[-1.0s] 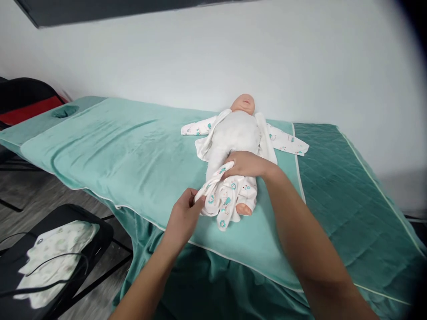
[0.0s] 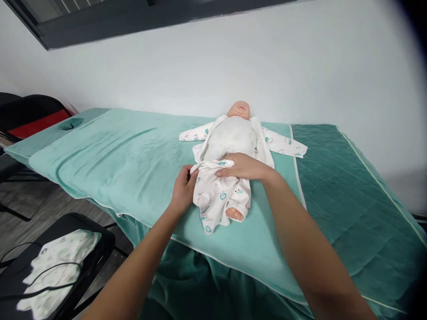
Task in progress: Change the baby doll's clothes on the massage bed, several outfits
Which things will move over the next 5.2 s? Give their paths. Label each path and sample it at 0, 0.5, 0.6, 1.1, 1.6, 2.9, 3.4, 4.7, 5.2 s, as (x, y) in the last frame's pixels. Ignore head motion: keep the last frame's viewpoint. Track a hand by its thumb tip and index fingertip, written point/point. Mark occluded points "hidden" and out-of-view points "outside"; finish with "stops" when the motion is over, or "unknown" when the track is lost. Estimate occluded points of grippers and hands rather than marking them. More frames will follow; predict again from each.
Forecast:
white patterned baby pants: (221, 192) (221, 189) (221, 188) (222, 180) (225, 180) (230, 193) (230, 193) (226, 193) (226, 185)
left hand: (198, 170)/(197, 171) (200, 164)/(196, 168) (202, 174)/(199, 182) (202, 160)/(199, 167) (205, 155)/(200, 159) (199, 131)/(196, 137) (190, 136)/(188, 139) (211, 148)/(208, 149) (208, 135)/(204, 139)
right hand: (216, 173)/(217, 173) (222, 161)/(228, 163) (222, 159)/(230, 161) (225, 152)/(225, 149) (224, 155)/(222, 150) (255, 144)/(258, 150) (279, 144)/(287, 144) (225, 160)/(227, 156) (240, 146)/(245, 151)

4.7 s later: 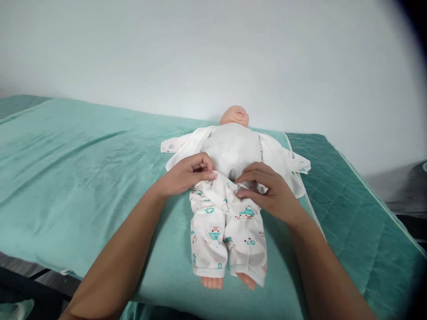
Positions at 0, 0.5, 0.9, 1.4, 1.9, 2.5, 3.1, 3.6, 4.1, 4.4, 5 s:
white patterned baby pants: (228, 222) (226, 210) (227, 204) (225, 205) (224, 205) (226, 205) (226, 206) (227, 206) (227, 207) (227, 207) (235, 202)
baby doll: (232, 163) (232, 163) (232, 163) (232, 163) (232, 163) (232, 163) (232, 163) (232, 163) (232, 163) (232, 163) (234, 154)
left hand: (216, 175)/(209, 175) (208, 154)/(201, 158) (205, 151)/(198, 157) (205, 160)/(203, 160) (199, 155)/(193, 154) (206, 161)/(205, 159) (209, 166)/(212, 162) (207, 166)/(211, 161) (206, 169)/(212, 162) (209, 165)/(212, 161) (209, 164)/(213, 154)
right hand: (237, 193)/(238, 187) (253, 170)/(256, 175) (254, 151)/(259, 156) (257, 156)/(255, 156) (256, 167)/(260, 171) (257, 174)/(253, 175) (255, 189)/(248, 188) (253, 174)/(261, 180) (256, 181)/(254, 179) (253, 179)/(256, 184) (254, 171)/(249, 163)

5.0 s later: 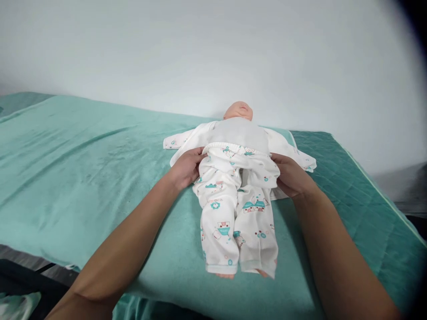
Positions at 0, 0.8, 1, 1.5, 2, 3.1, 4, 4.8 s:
left hand: (212, 161)/(216, 151) (215, 157)/(221, 150) (212, 165)/(221, 154) (214, 165)/(221, 157) (210, 159)/(211, 151) (221, 137)/(214, 140) (211, 146)/(213, 145) (212, 138)/(215, 136)
right hand: (258, 168)/(253, 160) (262, 169)/(256, 158) (260, 169)/(254, 160) (255, 174)/(250, 162) (264, 168)/(262, 163) (255, 140)/(263, 145) (257, 142)/(259, 144) (256, 135)/(257, 138)

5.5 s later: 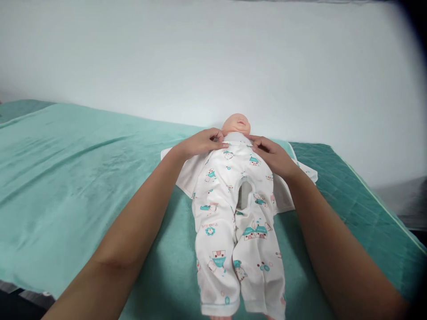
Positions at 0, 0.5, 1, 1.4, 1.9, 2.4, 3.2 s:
white patterned baby pants: (236, 218) (238, 207) (235, 205) (235, 206) (236, 201) stops
baby doll: (236, 167) (236, 167) (236, 167) (236, 167) (236, 158) stops
left hand: (229, 146)/(221, 146) (223, 137)/(222, 135) (211, 151)/(219, 149) (208, 174)/(210, 171) (218, 172)/(219, 167) (223, 176)/(224, 169) (221, 173)/(224, 166)
right hand: (251, 148)/(253, 152) (251, 139)/(252, 140) (264, 159)/(261, 153) (261, 169)/(266, 180) (260, 173)/(255, 170) stops

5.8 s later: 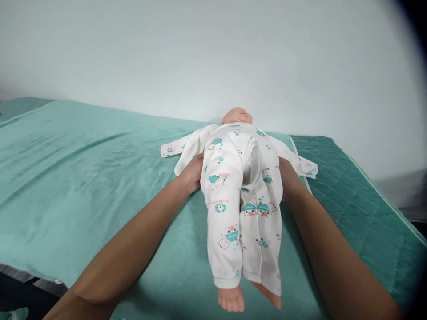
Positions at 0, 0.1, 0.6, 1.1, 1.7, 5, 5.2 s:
white patterned baby pants: (242, 197) (242, 197) (235, 198) (235, 201) (234, 198) (229, 204) (227, 205)
baby doll: (240, 153) (240, 153) (236, 154) (236, 155) (235, 154) (231, 158) (230, 162)
right hand: (255, 164)/(258, 164) (255, 165)/(258, 166) (256, 164)/(252, 158) (254, 164)/(250, 156) (254, 161)/(253, 154) (259, 158)/(255, 158) (268, 147)/(266, 147)

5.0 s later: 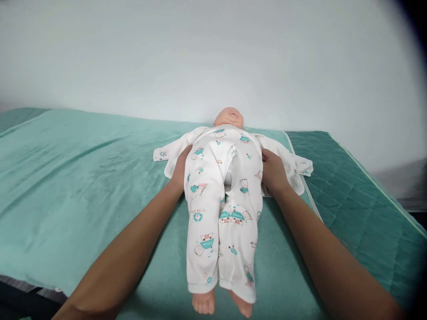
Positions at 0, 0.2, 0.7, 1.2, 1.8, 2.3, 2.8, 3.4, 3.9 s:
white patterned baby pants: (223, 204) (221, 206) (221, 209) (222, 208) (223, 199) (223, 199) (220, 208) (216, 215) (217, 208)
left hand: (204, 157)/(202, 150) (194, 146)/(195, 141) (204, 144)/(206, 143) (204, 145)/(204, 142) (202, 132)/(198, 134) (198, 138)/(206, 137) (186, 185)/(191, 181) (184, 190)/(182, 196) (182, 183)/(184, 184)
right hand: (252, 157)/(248, 157) (260, 146)/(259, 145) (246, 147)/(247, 146) (244, 148)/(246, 149) (246, 134)/(248, 135) (247, 139)/(240, 133) (220, 287)/(214, 273) outside (250, 295)/(238, 280)

